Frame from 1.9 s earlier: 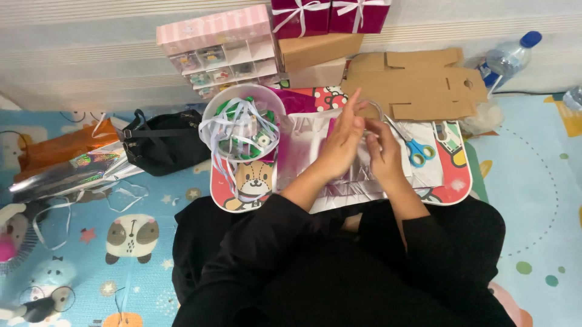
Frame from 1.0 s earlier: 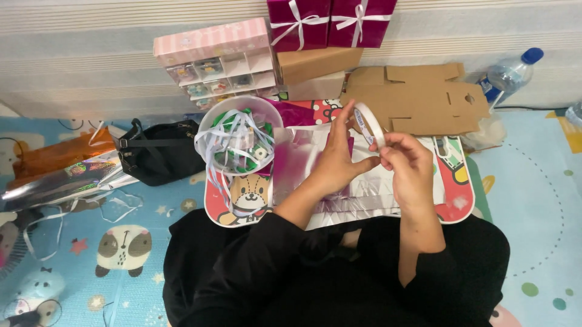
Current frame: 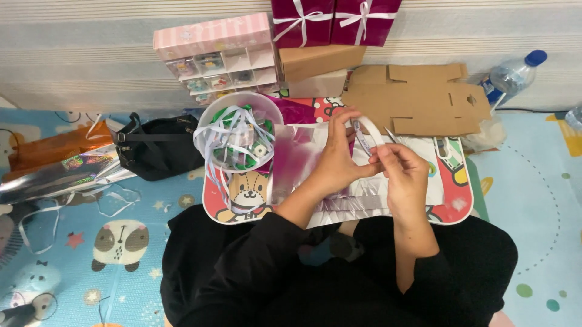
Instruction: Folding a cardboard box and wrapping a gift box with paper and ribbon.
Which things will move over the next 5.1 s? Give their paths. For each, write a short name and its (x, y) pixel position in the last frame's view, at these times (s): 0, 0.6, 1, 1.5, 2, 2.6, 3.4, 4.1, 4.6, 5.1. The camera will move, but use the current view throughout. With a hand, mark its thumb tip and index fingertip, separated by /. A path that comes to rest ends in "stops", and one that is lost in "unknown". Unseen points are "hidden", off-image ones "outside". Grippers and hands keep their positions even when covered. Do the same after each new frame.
roll of tape: (368, 137) (371, 135) (372, 139) (374, 143) (374, 140) (381, 147) (381, 166) (368, 152) stops
blue-handled scissors: (392, 137) (392, 137) (392, 137) (392, 137) (392, 137) (392, 137) (392, 137) (411, 161) (425, 167) (444, 166)
left hand: (380, 165)/(358, 113) (380, 164)/(364, 108) (381, 168)/(370, 112) (382, 171)/(373, 118) (382, 171)/(371, 112) (388, 176)/(376, 121) (394, 193)/(394, 151) (379, 160)/(387, 143) stops
right hand: (382, 145)/(374, 151) (382, 151)/(376, 147) (385, 154)/(377, 154) (387, 160)/(377, 159) (390, 152)/(397, 136) (389, 157)/(388, 155) (397, 142)/(396, 142) (422, 175)/(425, 172) (441, 184)/(435, 168) (472, 189)/(455, 164)

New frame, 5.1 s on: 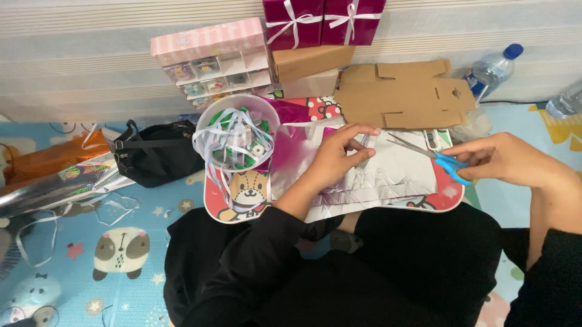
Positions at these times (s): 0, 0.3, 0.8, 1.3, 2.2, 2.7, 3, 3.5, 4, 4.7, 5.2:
blue-handled scissors: (436, 157) (431, 154) (430, 153) (430, 152) (425, 157) (421, 159) (417, 158) (427, 150) (429, 143) (394, 152) (394, 152)
left hand: (372, 156)/(377, 135) (371, 157)/(378, 138) (372, 158)/(378, 139) (371, 160)/(380, 127) (372, 160)/(373, 111) (372, 162)/(374, 110) (373, 161)/(370, 105) (372, 161)/(364, 102) (373, 150)/(363, 104) (366, 134)/(368, 103) (367, 136)/(366, 105)
right hand: (463, 177)/(447, 154) (454, 168)/(439, 151) (453, 165)/(435, 149) (450, 164)/(437, 147) (448, 180)/(430, 153) (440, 180)/(424, 156) (436, 175)/(422, 154) (458, 168)/(448, 143) (438, 162)/(436, 141) (388, 128)/(386, 118) (374, 154)/(385, 116)

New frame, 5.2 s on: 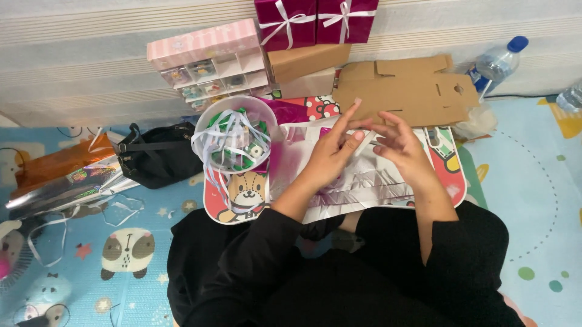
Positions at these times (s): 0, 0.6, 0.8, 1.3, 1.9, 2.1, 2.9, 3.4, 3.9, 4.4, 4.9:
roll of tape: (363, 146) (386, 156) (380, 153) stops
magenta wrapped box: (326, 139) (326, 139) (326, 139) (327, 159) stops
left hand: (360, 134)/(359, 102) (343, 124)/(348, 100) (329, 114)/(336, 91) (325, 139)/(314, 98) (333, 165)/(317, 113) (335, 167)/(316, 115) (334, 166)/(314, 115) (335, 166)/(315, 116) (335, 167)/(313, 116) (336, 167)/(326, 125) (335, 167)/(333, 134)
right hand: (370, 151)/(381, 113) (377, 150)/(400, 119) (341, 160)/(366, 128) (338, 162)/(360, 133) (341, 160)/(365, 133) (356, 143)/(358, 139) (338, 142)/(341, 141) (335, 143)/(342, 144) (348, 135)/(358, 133) (344, 129)/(350, 118) (334, 132)/(337, 127)

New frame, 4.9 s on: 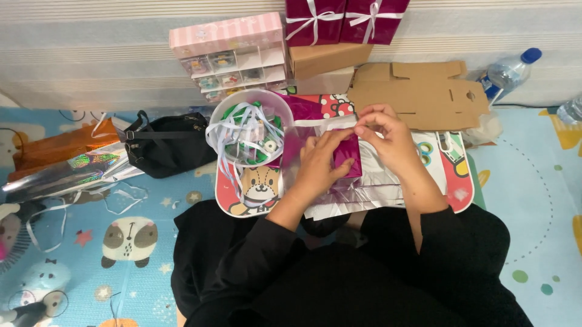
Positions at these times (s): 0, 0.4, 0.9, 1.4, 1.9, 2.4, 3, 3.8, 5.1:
roll of tape: (408, 152) (408, 152) (408, 152) (408, 152) (408, 152) (408, 152) (408, 152) (408, 152) (443, 156)
blue-handled scissors: (424, 153) (424, 153) (424, 153) (424, 153) (424, 153) (424, 153) (424, 153) (424, 153) (440, 150)
magenta wrapped box: (344, 154) (343, 153) (344, 151) (344, 151) (343, 151) (344, 152) (339, 151) (334, 158) (356, 155)
left hand: (351, 165)/(352, 132) (352, 162)/(351, 152) (346, 167)/(352, 152) (347, 168)/(352, 152) (353, 159)/(350, 153) (351, 160)/(349, 153) (343, 156)/(329, 127) (348, 172)/(342, 143) (340, 172)/(325, 147)
right hand: (354, 130)/(357, 125) (377, 156)/(369, 146) (361, 177)/(356, 152) (363, 175)/(360, 153) (365, 177)/(360, 155) (378, 176)/(365, 159) (369, 174)/(358, 151) (350, 168)/(352, 145) (396, 163)/(398, 150)

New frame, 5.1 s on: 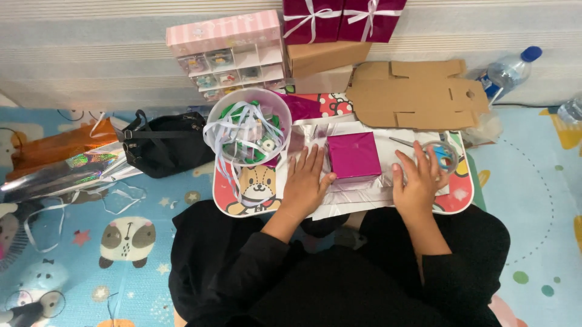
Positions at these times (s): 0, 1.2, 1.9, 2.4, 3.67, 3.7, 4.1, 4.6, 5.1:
white ribbon strand: hidden hidden hidden hidden (304, 150) (305, 149) (317, 136) (390, 153) (388, 190)
tangled bunch of white ribbons: (241, 134) (241, 134) (241, 134) (241, 134) (242, 138) (242, 137) (234, 148) (241, 146) (238, 144)
left hand: (337, 174)/(322, 149) (316, 166)/(323, 141) (337, 173)/(327, 141) (342, 175)/(325, 142) (310, 157)/(311, 155) (311, 160)/(312, 159) (276, 159)/(276, 160) (254, 155)/(250, 142) (220, 168)/(209, 150)
right hand: (394, 165)/(395, 153) (378, 159)/(380, 139) (363, 160)/(375, 139) (369, 156)/(366, 137) (315, 142)/(304, 145) (314, 141)/(305, 143) (371, 104)/(361, 103) (520, 100)/(515, 103) (499, 136)/(495, 138)

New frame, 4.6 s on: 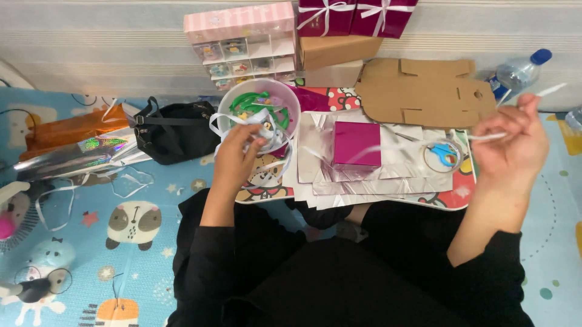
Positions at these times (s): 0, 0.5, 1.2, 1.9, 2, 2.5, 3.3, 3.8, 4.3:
white ribbon strand: (400, 147) (396, 185) (388, 193) (388, 206) (385, 209) (400, 190) (400, 168) (385, 181) (359, 182)
tangled bunch of white ribbons: (253, 132) (248, 132) (260, 114) stops
left hand: (265, 142)/(261, 129) (228, 155)/(218, 136) (245, 90)/(248, 76) (279, 154)/(275, 153) (267, 134)/(264, 131) (338, 192)/(334, 178) (273, 172)/(275, 169) (273, 174)/(273, 174) (283, 154)/(276, 167)
right hand: (537, 98)/(531, 100) (512, 134)/(508, 135) (479, 143)/(473, 144) (461, 150)/(454, 151) (458, 151)/(449, 153) (489, 146)/(483, 146) (573, 143)/(561, 137) (476, 132)/(483, 129) (362, 166)/(373, 118)

